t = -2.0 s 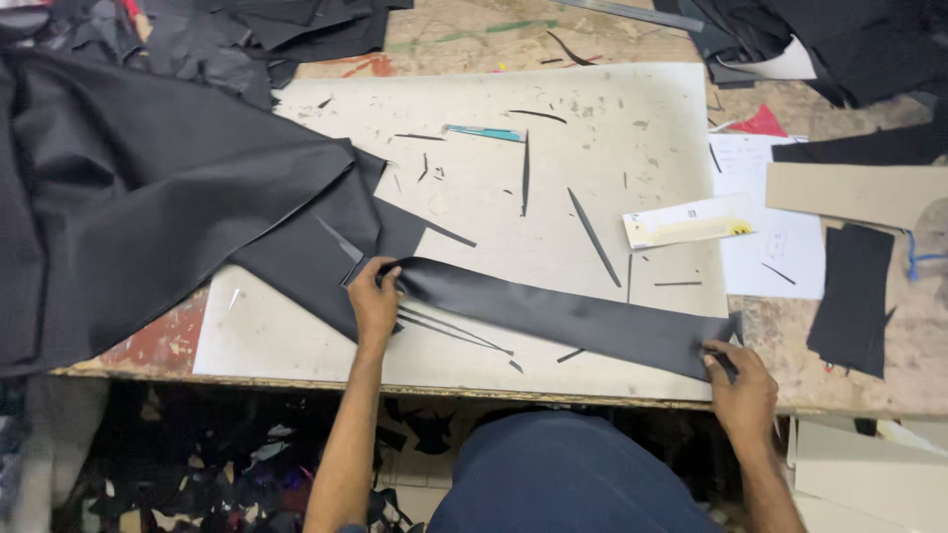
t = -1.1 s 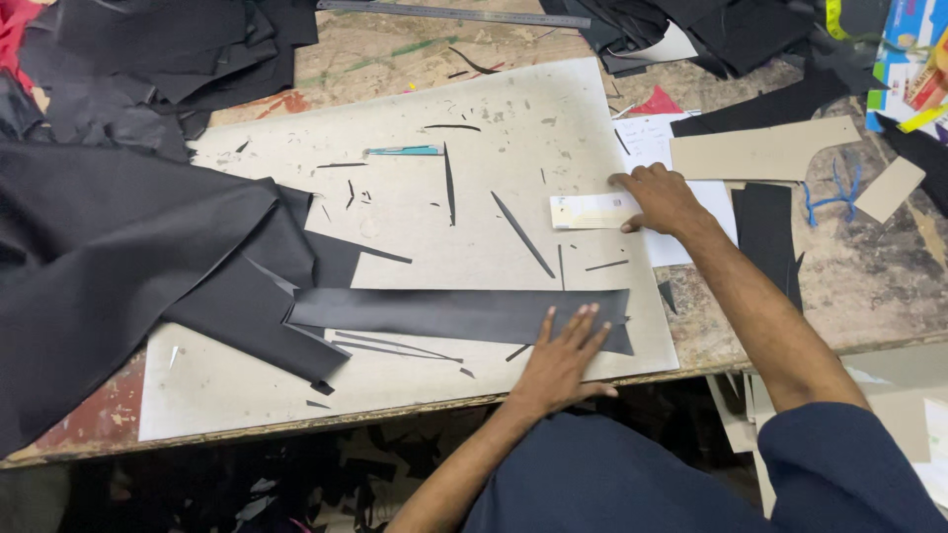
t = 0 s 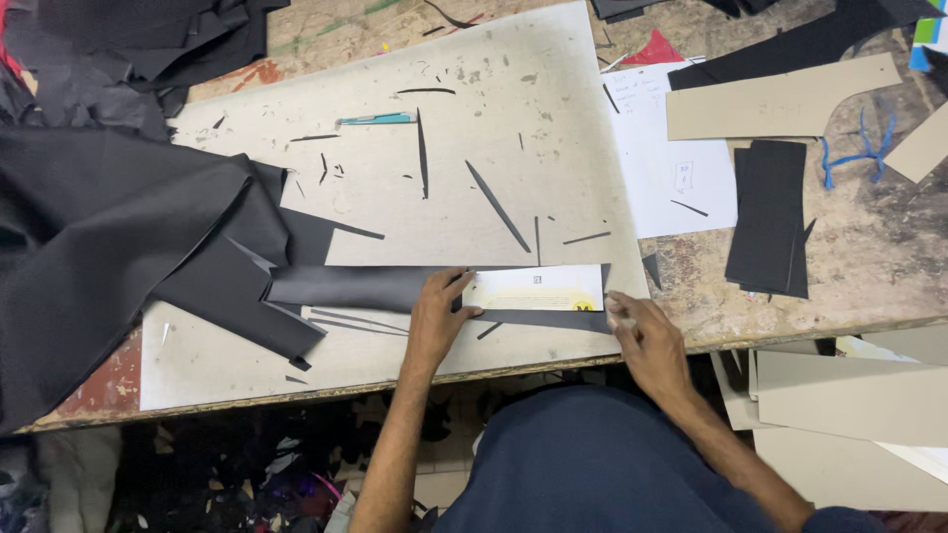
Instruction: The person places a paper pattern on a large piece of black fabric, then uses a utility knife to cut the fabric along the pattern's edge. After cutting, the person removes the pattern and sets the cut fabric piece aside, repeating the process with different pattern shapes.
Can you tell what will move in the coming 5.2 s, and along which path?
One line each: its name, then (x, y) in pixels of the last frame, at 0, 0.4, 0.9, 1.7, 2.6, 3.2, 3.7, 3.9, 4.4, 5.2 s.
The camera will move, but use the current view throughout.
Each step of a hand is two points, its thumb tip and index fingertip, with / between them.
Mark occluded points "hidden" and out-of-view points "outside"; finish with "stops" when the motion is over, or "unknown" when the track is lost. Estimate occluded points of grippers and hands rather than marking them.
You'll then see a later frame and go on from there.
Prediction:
white and yellow paper pattern: (533, 287) (528, 290) (527, 289) (531, 288) (530, 279) (540, 266) (540, 278) (529, 277) (526, 281) (523, 287)
left hand: (481, 312)/(472, 274) (478, 308)/(467, 274) (475, 309)/(459, 283) (469, 308)/(464, 283) (455, 291)/(446, 268) (505, 308)/(492, 273) (498, 308)/(504, 274) (510, 288)/(514, 260) (478, 284)/(435, 263) (469, 313)/(475, 285)
right hand: (612, 323)/(611, 296) (597, 304)/(602, 278) (605, 299)/(598, 277) (607, 297)/(603, 276) (614, 286)/(608, 279) (598, 276)/(598, 247) (614, 296)/(609, 269) (595, 303)/(593, 264) (570, 277)/(583, 247) (588, 302)/(587, 276)

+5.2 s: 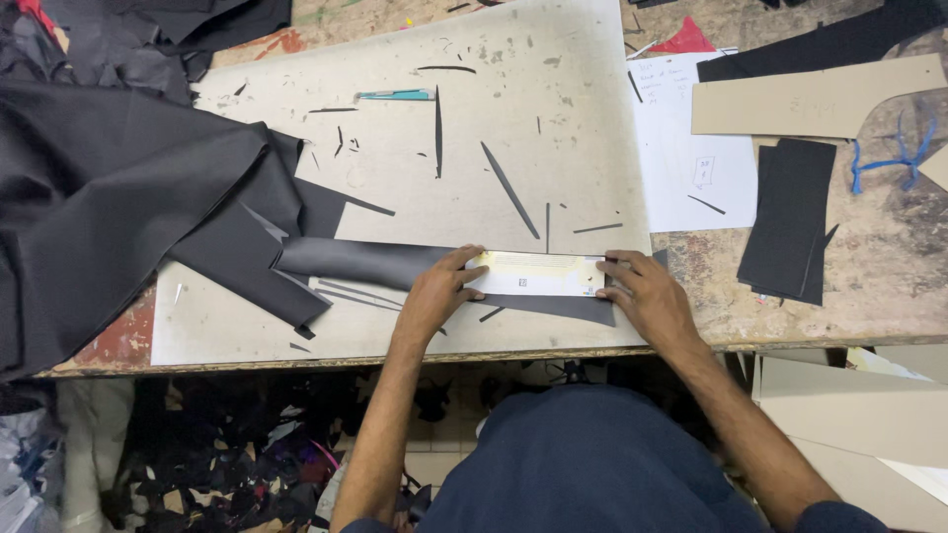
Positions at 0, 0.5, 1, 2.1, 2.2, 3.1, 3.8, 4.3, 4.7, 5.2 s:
white and yellow paper pattern: (535, 274) (537, 274) (528, 273) (568, 278) stops
teal utility knife: (396, 95) (396, 95) (396, 95) (501, 164) (568, 160) (659, 261) (598, 381) (542, 270) (550, 369) (600, 352)
left hand: (479, 298)/(487, 270) (475, 298)/(483, 275) (538, 303)/(573, 261) (604, 307)/(659, 290) (611, 335)/(665, 299) (567, 262)/(643, 279) (576, 248)/(607, 250) (602, 249)/(639, 279) (609, 262)/(656, 294) (551, 273)/(570, 280)
right hand: (600, 296)/(601, 270) (604, 301)/(603, 275) (595, 271)/(584, 236) (529, 179)/(521, 159) (579, 187)/(586, 164) (651, 268)/(660, 244) (595, 382)/(605, 356) (540, 275)/(549, 252) (554, 376)/(561, 352) (569, 310)/(567, 304)

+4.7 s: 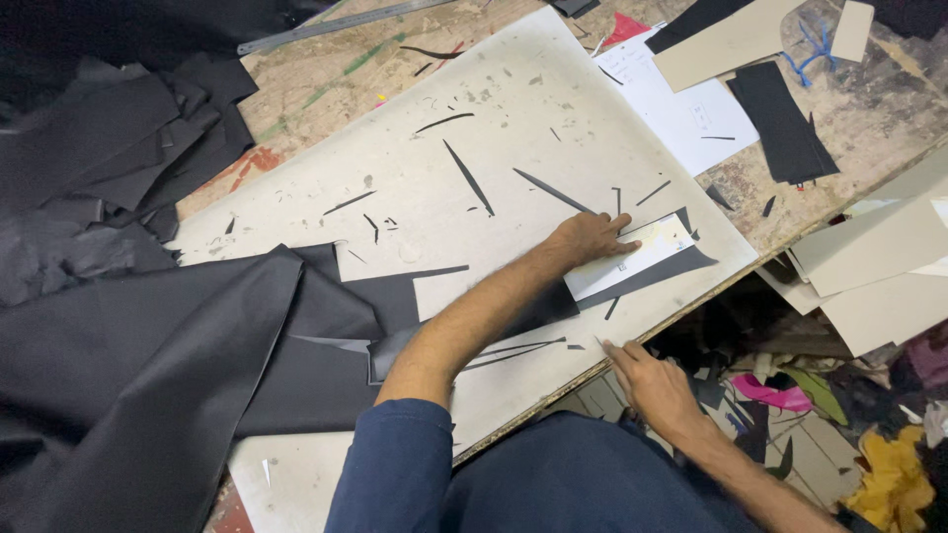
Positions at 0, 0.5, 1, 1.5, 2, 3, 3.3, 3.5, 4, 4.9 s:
white and yellow paper pattern: (628, 256) (628, 256) (628, 256) (628, 256) (625, 254) (496, 313) (495, 311) (498, 310) (497, 312) (508, 314)
teal utility knife: (610, 355) (641, 318) (671, 281) (700, 245) (758, 222) (651, 202) (689, 156) (602, 260) (580, 310) (612, 323)
black fabric rectangle: hidden hidden hidden hidden hidden (610, 258) (646, 211) (661, 211) stops
left hand: (594, 244)/(645, 251) (558, 275)/(575, 273) (568, 313)/(571, 286) (558, 316)/(567, 289) (565, 293)/(556, 257) (442, 305)/(444, 293) (439, 306)/(452, 293) (442, 307)/(454, 293) (451, 319)/(443, 293) (471, 366)/(466, 338)
right hand: (611, 361)/(603, 337) (592, 298)/(586, 294) (582, 303)/(565, 298) (661, 267)/(633, 266) (708, 236)/(696, 229) (638, 216)/(642, 200) (676, 178)/(678, 164) (604, 260)/(593, 250) (585, 316)/(563, 296) (613, 323)/(587, 301)

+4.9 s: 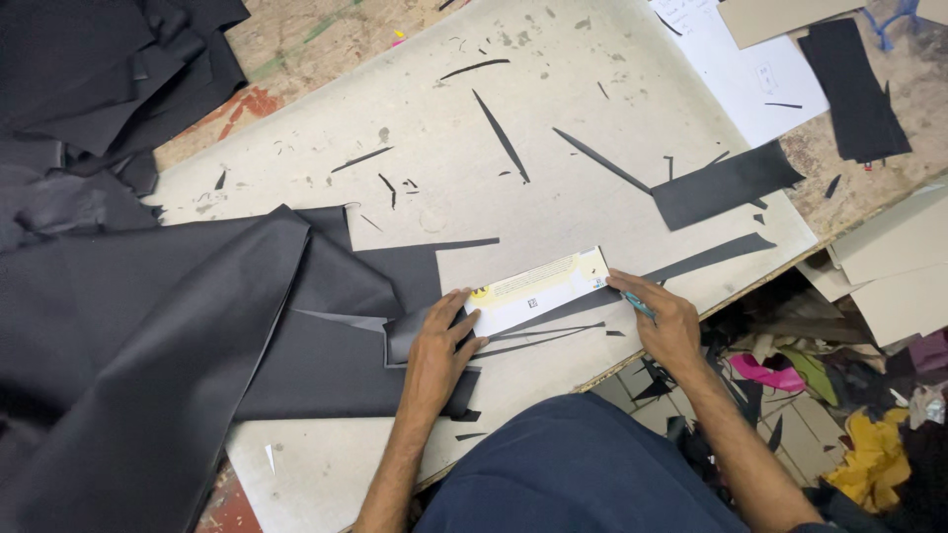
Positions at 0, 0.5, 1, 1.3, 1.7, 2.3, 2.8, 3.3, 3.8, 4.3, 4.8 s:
teal utility knife: (638, 303) (642, 307) (639, 297) (627, 296) (613, 295) (592, 294) (686, 261) (712, 317) (472, 312) (552, 264) (638, 212)
left hand: (483, 342)/(478, 313) (485, 340)/(482, 313) (478, 310)/(480, 308) (531, 257)/(561, 255) (574, 266)/(552, 254) (552, 281)/(567, 269) (538, 290)/(583, 281) (555, 276)/(575, 261) (554, 261)/(541, 254) (539, 255)/(549, 251) (521, 316)/(518, 268)
right hand: (636, 302)/(611, 278) (638, 300)/(616, 283) (630, 298)/(635, 268) (553, 330)/(534, 318) (510, 312)/(502, 310) (539, 318)/(519, 316) (646, 285)/(623, 282) (654, 308)/(641, 293) (476, 302)/(478, 285) (529, 371)/(526, 355) (544, 276)/(527, 246)

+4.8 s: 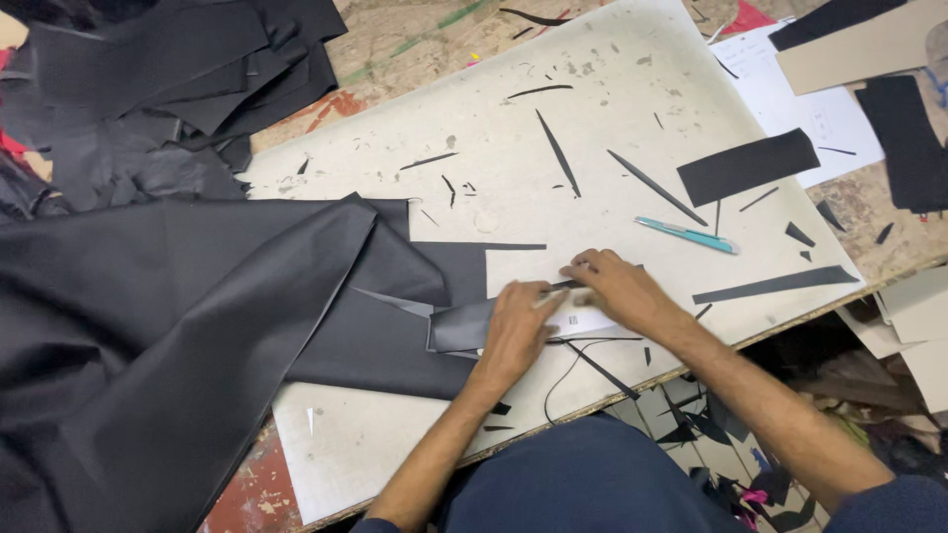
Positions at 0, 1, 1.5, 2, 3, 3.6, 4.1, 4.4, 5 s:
white and yellow paper pattern: (578, 314) (562, 333) stops
teal utility knife: (689, 235) (689, 235) (689, 235) (689, 235) (689, 235) (689, 235) (655, 248) (690, 235) (880, 160)
long black fabric strip: (462, 327) (467, 331) (390, 311) (691, 306) (703, 333) (704, 326) (564, 285) (461, 227) hidden
black fabric rectangle: (748, 166) (748, 166) (713, 187) (895, 166) hidden hidden hidden hidden hidden
black fabric rectangle: (570, 284) (641, 195) (636, 184) (816, 179) hidden hidden hidden hidden hidden
stack of black fabric pieces: (907, 142) (907, 142) (907, 142) (854, 154) outside outside stops
thin tapered black offcut: (776, 284) (776, 284) (776, 284) (776, 284) (747, 319) (715, 312) (602, 263) (511, 260) hidden
left hand: (557, 332)/(559, 285) (470, 320)/(461, 320) (406, 301)/(400, 303) (697, 281)/(682, 271) (683, 340)/(688, 329) (690, 330)/(686, 312) (570, 282)/(559, 265) (472, 210)/(440, 194) (856, 387)/(915, 345)
right hand: (583, 297)/(570, 266) (669, 184)/(672, 179) (656, 192)/(657, 171) (819, 165)/(853, 150) outside (736, 251)/(722, 232) (624, 285)/(600, 266) (672, 247)/(667, 237) (724, 220)/(727, 174)

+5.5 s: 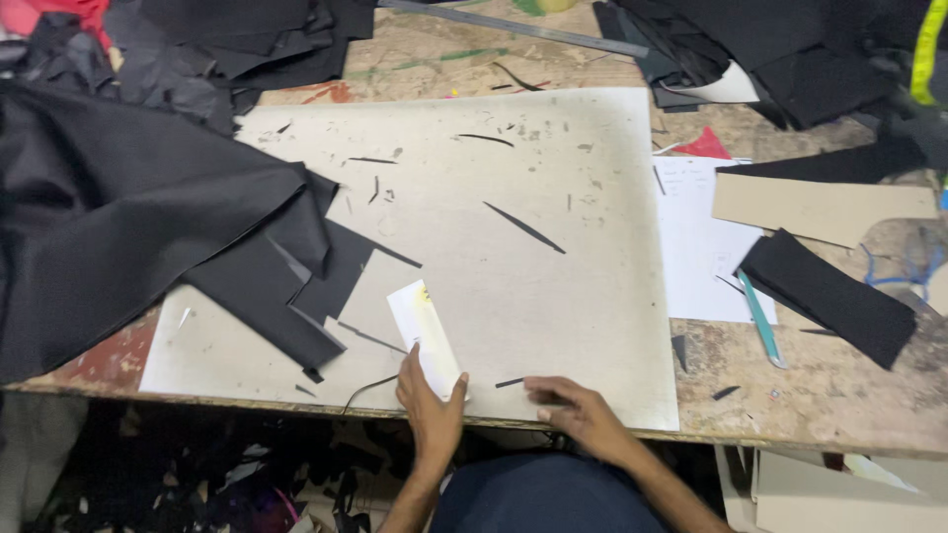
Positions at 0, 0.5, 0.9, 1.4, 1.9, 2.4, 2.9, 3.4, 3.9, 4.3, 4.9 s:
white and yellow paper pattern: (427, 339) (446, 339) (491, 338) (696, 218) stops
large black fabric sheet: (133, 215) (133, 215) (133, 215) outside outside outside outside (105, 307) (185, 326) (202, 337) (213, 295)
left hand: (468, 376)/(419, 341) (515, 362)/(491, 326) (347, 301)/(338, 289) (263, 218)/(287, 230) unknown
right hand: (536, 419)/(525, 391) (524, 373)/(520, 334) (536, 370)/(549, 338) (591, 316)/(604, 295) (382, 387)/(391, 343) (432, 213)/(414, 210) outside (620, 295)/(591, 272) (613, 352)/(599, 329) (504, 413)/(519, 363) (534, 426)/(531, 403)

